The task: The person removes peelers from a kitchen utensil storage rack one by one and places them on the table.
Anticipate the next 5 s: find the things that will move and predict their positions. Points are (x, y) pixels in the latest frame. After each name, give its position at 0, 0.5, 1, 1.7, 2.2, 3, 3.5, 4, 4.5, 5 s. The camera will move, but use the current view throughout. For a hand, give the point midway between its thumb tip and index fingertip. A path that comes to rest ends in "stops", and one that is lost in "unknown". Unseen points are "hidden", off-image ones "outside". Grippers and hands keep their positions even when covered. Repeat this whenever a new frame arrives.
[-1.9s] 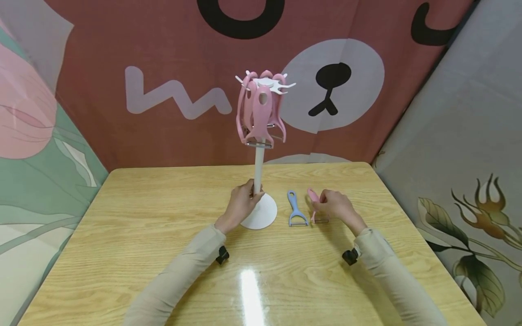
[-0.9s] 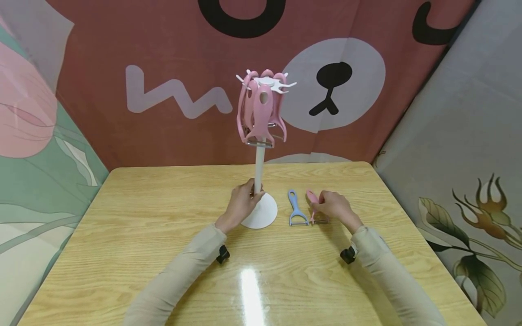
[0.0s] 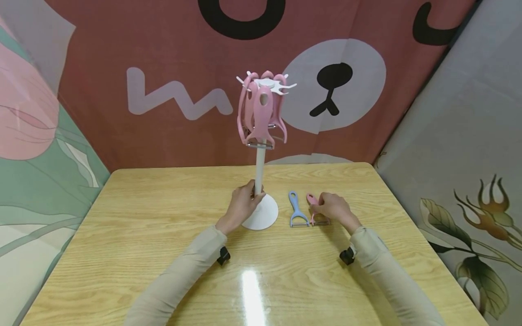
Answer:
right hand: (318, 208) (318, 208) (318, 208) (318, 207) (321, 203) (320, 200) (318, 196) (316, 193) (312, 191) (311, 186)

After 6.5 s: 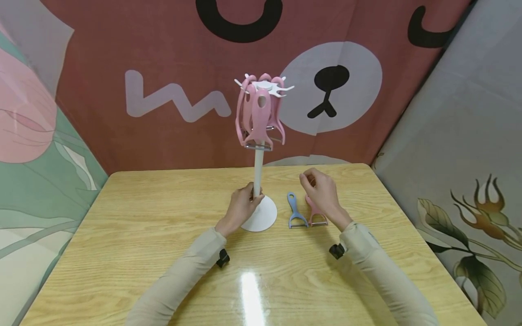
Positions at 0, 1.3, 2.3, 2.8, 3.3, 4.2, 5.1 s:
right hand: (303, 177) (300, 163) (296, 156) (297, 148) (297, 139) (294, 126) (279, 113)

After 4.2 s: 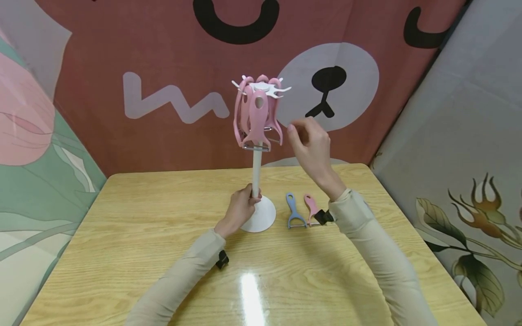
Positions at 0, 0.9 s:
right hand: (292, 127) (276, 114)

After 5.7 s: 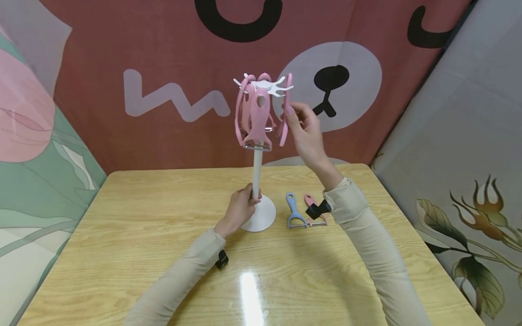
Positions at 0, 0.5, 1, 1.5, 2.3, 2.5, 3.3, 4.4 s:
pink peeler: hidden (288, 115) (288, 120) (289, 126) (291, 135) (293, 138) (299, 147) (305, 159)

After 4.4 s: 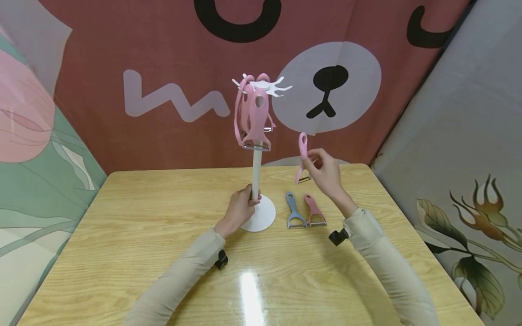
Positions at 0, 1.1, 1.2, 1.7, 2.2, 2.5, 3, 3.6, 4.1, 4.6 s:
pink peeler: (304, 159) (316, 168) (316, 169) (319, 175) (321, 180) (323, 183) (325, 189) (330, 195) (330, 200) (332, 204)
right hand: (306, 156) (318, 164) (319, 166) (321, 172) (323, 177) (326, 180) (328, 187) (332, 193) (332, 199) (334, 203)

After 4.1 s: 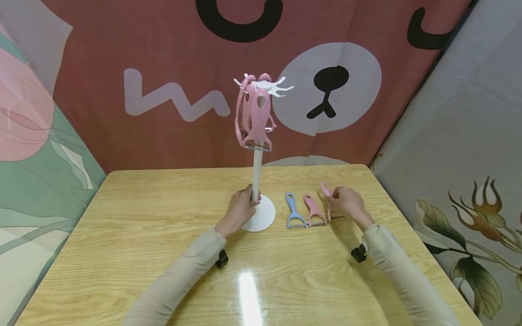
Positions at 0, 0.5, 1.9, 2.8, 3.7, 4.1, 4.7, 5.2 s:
right hand: (332, 199) (334, 204) (330, 208) (332, 199) (328, 193) (326, 190) (322, 186) (318, 182)

